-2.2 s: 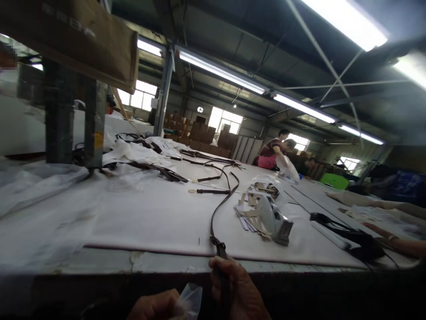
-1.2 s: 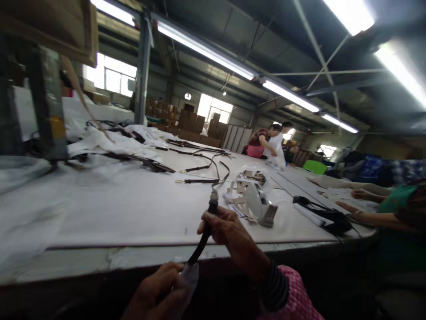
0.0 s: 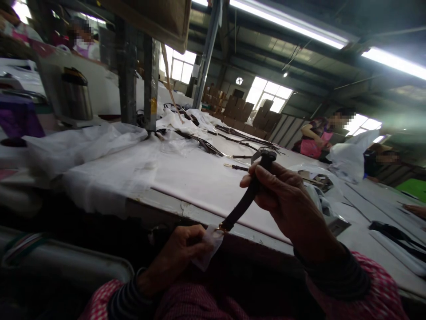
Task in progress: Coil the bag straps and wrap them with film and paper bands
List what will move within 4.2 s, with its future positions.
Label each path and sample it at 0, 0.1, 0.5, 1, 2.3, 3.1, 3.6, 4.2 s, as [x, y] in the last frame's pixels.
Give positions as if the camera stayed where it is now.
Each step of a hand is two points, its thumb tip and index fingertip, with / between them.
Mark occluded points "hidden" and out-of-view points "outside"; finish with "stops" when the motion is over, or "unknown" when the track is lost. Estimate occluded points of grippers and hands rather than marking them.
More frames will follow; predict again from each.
dark leather bag strap with metal clasps: [256, 176] [260, 176] [287, 161] [278, 161] [249, 184] [268, 167] [260, 169] [268, 181]
clear plastic film sleeve: [209, 246] [211, 245] [226, 221] [235, 218] [209, 229] [227, 220] [207, 210] [214, 240]
left hand: [217, 246]/[213, 250] [218, 245]/[217, 249] [234, 207]/[235, 222] [259, 172]/[258, 190] [233, 195]/[232, 213] [256, 203]/[258, 192] [252, 187]/[246, 187] [271, 206]/[262, 201]
right hand: [254, 167]/[251, 173] [258, 166]/[254, 171] [290, 147]/[281, 156] [284, 151]/[273, 156] [257, 179]/[249, 174] [270, 163]/[263, 160] [257, 165]/[251, 170] [280, 175]/[271, 180]

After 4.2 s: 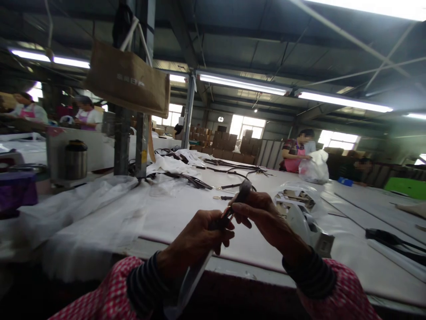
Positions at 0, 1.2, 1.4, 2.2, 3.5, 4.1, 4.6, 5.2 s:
dark leather bag strap with metal clasps: [232, 210] [224, 209] [224, 208] [235, 194] [240, 199] [222, 194] [215, 188] [199, 186]
clear plastic film sleeve: [193, 276] [208, 227] [194, 257] [205, 226] [202, 232] [194, 245] [179, 237] [159, 245]
left hand: [238, 231]/[234, 229] [228, 234]/[223, 233] [230, 243]/[221, 242] [214, 208]/[212, 223] [220, 204]/[211, 217] [213, 198]/[212, 212] [210, 178]/[206, 194] [187, 184]/[175, 198]
right hand: [234, 205]/[231, 210] [222, 211]/[216, 214] [235, 185]/[224, 192] [246, 176]/[236, 176] [231, 189]/[208, 188] [209, 190]/[189, 195] [222, 161]/[202, 169] [241, 164]/[246, 172]

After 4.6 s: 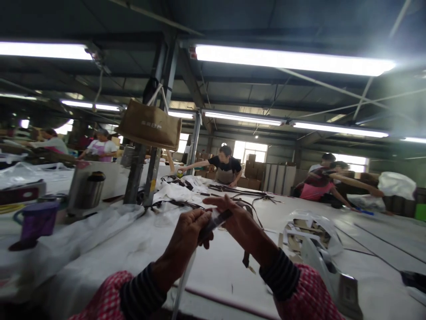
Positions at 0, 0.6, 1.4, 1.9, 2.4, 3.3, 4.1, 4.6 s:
dark leather bag strap with metal clasps: [220, 220] [204, 217] [211, 203] [208, 210] [211, 213] [240, 257] [232, 253] [230, 273]
clear plastic film sleeve: [186, 271] [167, 279] [202, 243] [201, 240] [206, 238] [236, 263] [227, 256] [228, 276]
left hand: [215, 210]/[212, 226] [194, 215]/[183, 229] [221, 167]/[220, 178] [227, 168]/[227, 166] [225, 152]/[226, 150] [189, 170]/[209, 180] [212, 264]/[208, 295] [216, 233]/[224, 240]
right hand: [225, 195]/[208, 201] [243, 195]/[248, 202] [222, 136]/[211, 156] [222, 138]/[212, 157] [228, 127]/[210, 146] [230, 194]/[229, 208] [238, 240]/[235, 243] [227, 241]/[222, 252]

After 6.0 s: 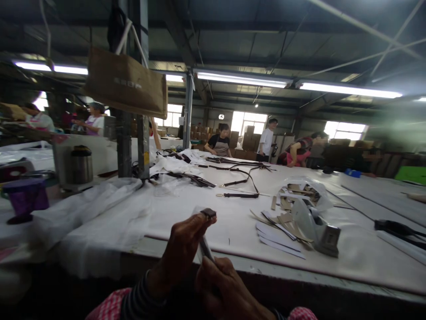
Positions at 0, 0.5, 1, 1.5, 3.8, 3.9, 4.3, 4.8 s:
dark leather bag strap with metal clasps: [206, 249] [206, 274] [214, 219] [350, 281] [310, 261] [303, 260] [289, 279] [281, 280]
clear plastic film sleeve: [206, 249] [206, 274] [214, 219] [350, 281] [315, 266] [307, 262] [290, 276] [281, 276]
left hand: [210, 222]/[217, 218] [174, 272]/[169, 285] unknown
right hand: [207, 256]/[200, 291] [224, 284]/[232, 292] [312, 280]/[319, 286] outside/[409, 312] unknown

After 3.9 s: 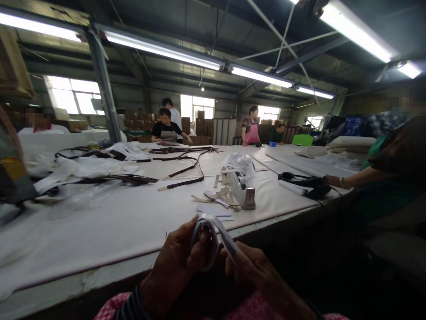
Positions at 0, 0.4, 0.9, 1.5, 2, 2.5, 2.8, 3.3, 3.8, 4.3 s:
dark leather bag strap with metal clasps: [213, 231] [197, 257] [197, 257] [206, 252] [207, 256] [206, 208] [212, 225] [181, 226] [188, 191] [165, 165]
clear plastic film sleeve: [216, 231] [198, 253] [198, 253] [206, 250] [207, 254] [206, 208] [214, 225] [186, 224] [190, 193] [166, 165]
left hand: [205, 219]/[206, 242] [199, 247]/[192, 266] [199, 248]/[198, 251] [199, 231]/[210, 249] [203, 233]/[213, 248] [209, 196]/[213, 192] [222, 251]/[224, 234] [187, 214]/[178, 240] [184, 168]/[190, 172] [167, 150]/[173, 151]
right hand: [233, 254]/[224, 261] [203, 249]/[206, 252] unknown

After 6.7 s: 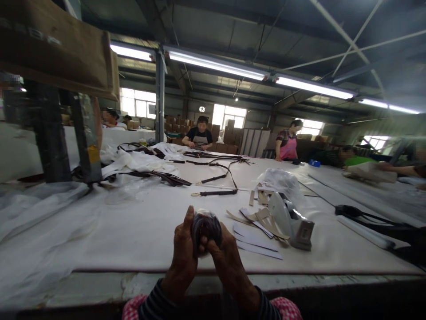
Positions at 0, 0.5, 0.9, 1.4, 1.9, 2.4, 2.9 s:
dark leather bag strap with metal clasps: [206, 231] [186, 229] [171, 239] [176, 246] [177, 227] [179, 231] [179, 232]
clear plastic film sleeve: [206, 228] [186, 229] [171, 239] [177, 249] [177, 227] [181, 233] [180, 234]
right hand: [207, 237]/[207, 234] [206, 235]/[199, 233] [185, 241]/[179, 239] [201, 245]/[187, 237] [185, 240]/[182, 239] [199, 243]/[200, 242] [192, 243]/[185, 233]

